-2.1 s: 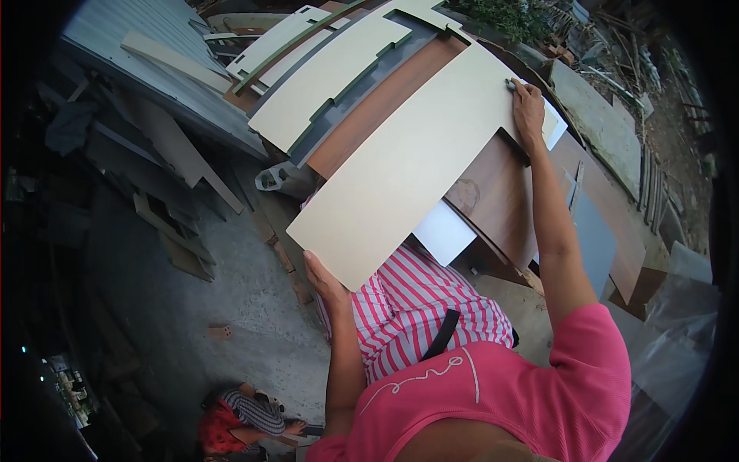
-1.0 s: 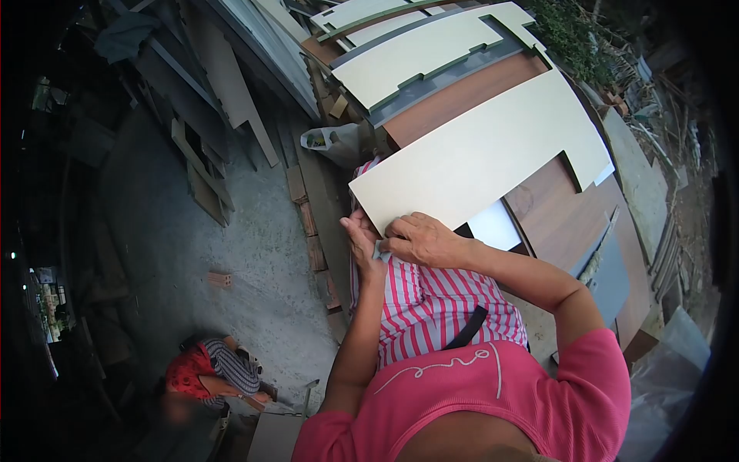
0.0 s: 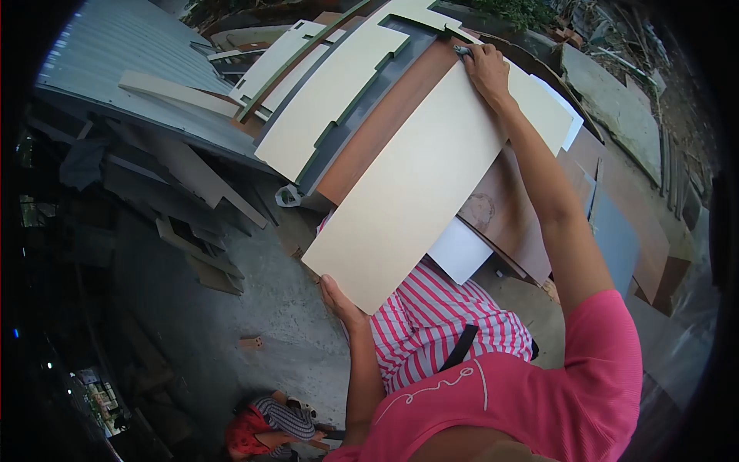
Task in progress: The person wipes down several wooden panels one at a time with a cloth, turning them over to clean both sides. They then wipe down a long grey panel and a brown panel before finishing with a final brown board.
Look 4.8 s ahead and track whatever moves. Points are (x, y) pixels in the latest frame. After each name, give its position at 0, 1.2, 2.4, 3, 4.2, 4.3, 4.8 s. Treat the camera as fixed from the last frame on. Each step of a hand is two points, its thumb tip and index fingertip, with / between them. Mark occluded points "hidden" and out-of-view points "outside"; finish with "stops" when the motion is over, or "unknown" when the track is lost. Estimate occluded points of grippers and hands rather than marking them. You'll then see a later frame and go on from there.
grey wiping cloth: (463, 51) (387, 173) (498, 63) (542, 64) (497, 105) (514, 91) (558, 113)
right hand: (465, 55)/(467, 45) (396, 179)/(385, 164) (496, 66)/(502, 52) (541, 66)/(546, 62) (500, 114)/(495, 86) (516, 97)/(516, 72) (563, 100)/(569, 94)

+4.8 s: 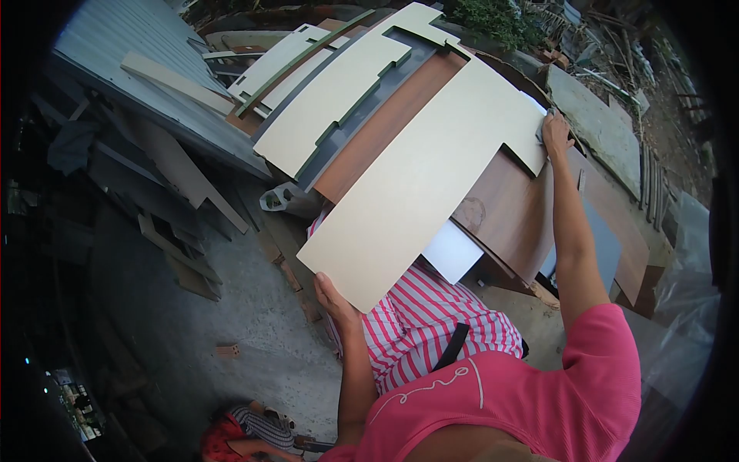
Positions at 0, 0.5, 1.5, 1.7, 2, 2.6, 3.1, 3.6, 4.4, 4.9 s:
cream notched panel: (420, 177) (423, 182) (422, 179) (424, 179) (424, 178) (420, 190) (301, 86) (290, 68) (299, 57) (299, 57)
grey wiping cloth: (544, 127) (560, 119) (554, 123) (555, 123) (555, 124) (562, 138) (492, 24) (423, 5) (491, 169) (483, 180)
left hand: (317, 275)/(329, 264) (315, 276)/(329, 264) (315, 275)/(327, 263) (314, 276)/(327, 264) (313, 273)/(323, 261) (311, 282)/(320, 270) (188, 189)/(206, 182) (209, 142)/(223, 139) (246, 198)/(258, 195) (334, 235)/(339, 224)
right hand: (549, 114)/(555, 109) (562, 118)/(563, 109) (554, 123)/(556, 119) (554, 121)/(557, 120) (555, 121)/(557, 122) (561, 138)/(561, 135) (486, 23)/(482, 25) (419, 5)/(421, 0) (490, 170)/(481, 154) (480, 188)/(480, 165)

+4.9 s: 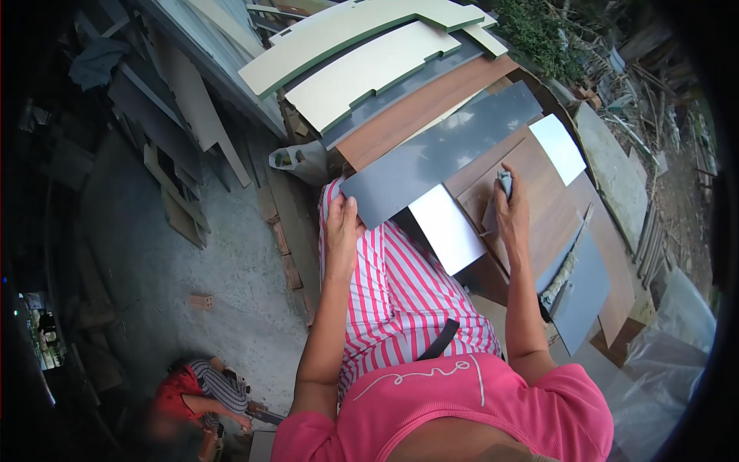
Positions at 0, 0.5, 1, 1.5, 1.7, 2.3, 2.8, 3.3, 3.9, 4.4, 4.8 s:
long glossy dark grey panel: (448, 150) (442, 150) (438, 156) (443, 154) (446, 160) (449, 157) (468, 196) (463, 200) (467, 195) (467, 195) (462, 199)
grey wiping cloth: (505, 181) (338, 196) (438, 126) (521, 96) (528, 91) (535, 84) (575, 140) (473, 178) (437, 196) (380, 226) (532, 157)
left hand: (348, 198)/(354, 189) (323, 202)/(349, 180) (318, 201)/(360, 186) (319, 200)/(356, 185) (327, 196)/(359, 182) (362, 202)/(366, 188) (354, 224)/(368, 217) (354, 222)/(370, 216) (342, 221)/(369, 211) (325, 224)/(363, 209) (343, 222)/(365, 211)
right hand: (500, 188)/(505, 166) (347, 208)/(337, 185) (442, 136)/(448, 114) (519, 102)/(529, 94) (527, 94)/(532, 98) (535, 82)/(538, 93) (573, 137)/(577, 144) (487, 187)/(478, 168) (450, 207)/(448, 192) (396, 239)/(386, 213) (531, 171)/(540, 156)

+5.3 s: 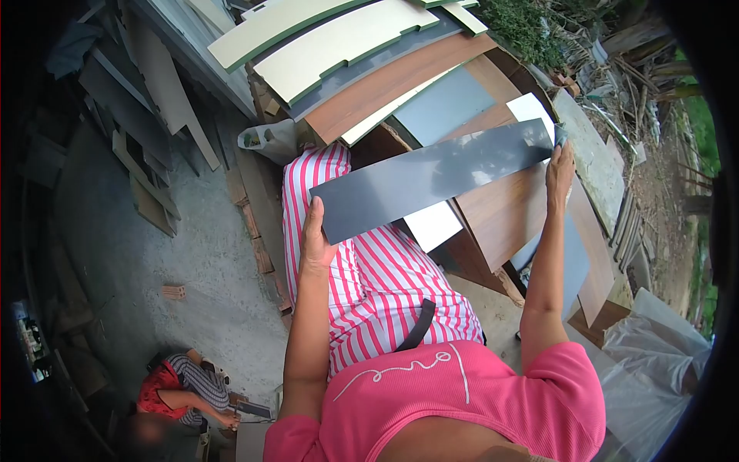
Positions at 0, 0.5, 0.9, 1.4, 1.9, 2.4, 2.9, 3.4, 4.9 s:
long glossy dark grey panel: (439, 173) (441, 171) (438, 175) (457, 174) (439, 166) (423, 158) (409, 162) (414, 152) (419, 149)
grey wiping cloth: (560, 136) (354, 208) (527, 162) (538, 165) (520, 163) (354, 201) (463, 120) (418, 132) (507, 101)
left hand: (312, 197)/(333, 186) (303, 203)/(308, 183) (332, 217)/(325, 185) (354, 228)/(349, 196) (358, 226)/(350, 201) (335, 210)/(338, 195) (310, 208)/(334, 213) (304, 200)/(327, 195) (306, 198)/(325, 193)
right hand: (558, 146)/(565, 139) (372, 218)/(358, 193) (525, 175)/(532, 161) (532, 180)/(542, 168) (523, 176)/(528, 163) (360, 231)/(341, 206) (456, 141)/(464, 120) (418, 153)/(416, 124) (514, 114)/(509, 100)

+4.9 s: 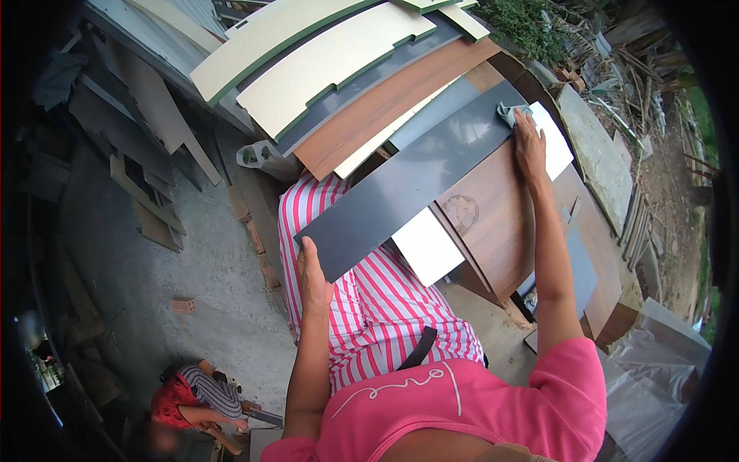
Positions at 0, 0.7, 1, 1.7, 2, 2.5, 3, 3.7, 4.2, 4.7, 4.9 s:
grey wiping cloth: (512, 114) (498, 149) (520, 150) (498, 188) (500, 195) (515, 200) (525, 196) (525, 196) (518, 194) (502, 238) (493, 241)
right hand: (518, 129)/(514, 113) (502, 165)/(505, 151) (524, 165)/(526, 154) (520, 172)/(528, 167) (511, 175)/(515, 170) (556, 188)/(537, 180) (547, 197)/(528, 215) (539, 194)/(524, 208) (523, 189)/(534, 180) (516, 214)/(495, 239) (503, 218)/(486, 243)

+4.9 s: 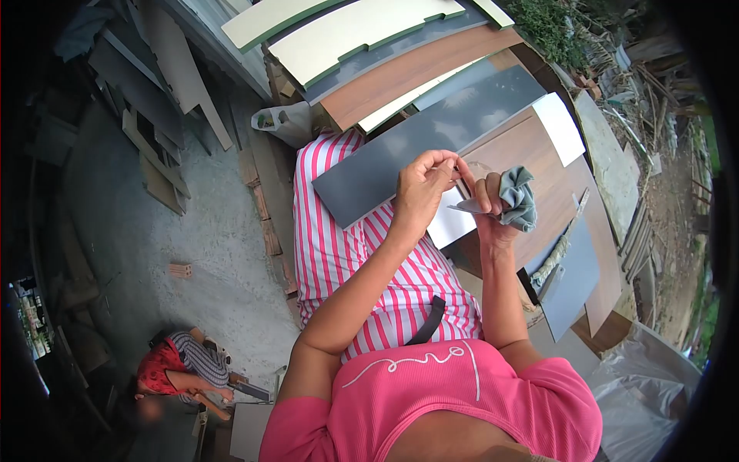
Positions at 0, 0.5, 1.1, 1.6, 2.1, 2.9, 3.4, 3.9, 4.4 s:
grey wiping cloth: (516, 198) (516, 201) (493, 215) (525, 203) (524, 203) (480, 224) (524, 202) (495, 184) (492, 171)
left hand: (453, 160)/(456, 156) (457, 166)/(456, 161) (456, 165)/(452, 166) (457, 163)/(456, 167) (462, 165)/(464, 170) (454, 164)/(452, 163) (447, 167)/(454, 174) (459, 183)/(463, 179) (461, 211)/(470, 184)
right hand: (526, 177)/(508, 202) (533, 176)/(511, 206) (502, 189)/(471, 203) (533, 183)/(513, 208) (532, 182)/(515, 208) (492, 198)/(467, 217) (523, 193)/(515, 211) (515, 170)/(492, 164) (496, 156)/(483, 159)

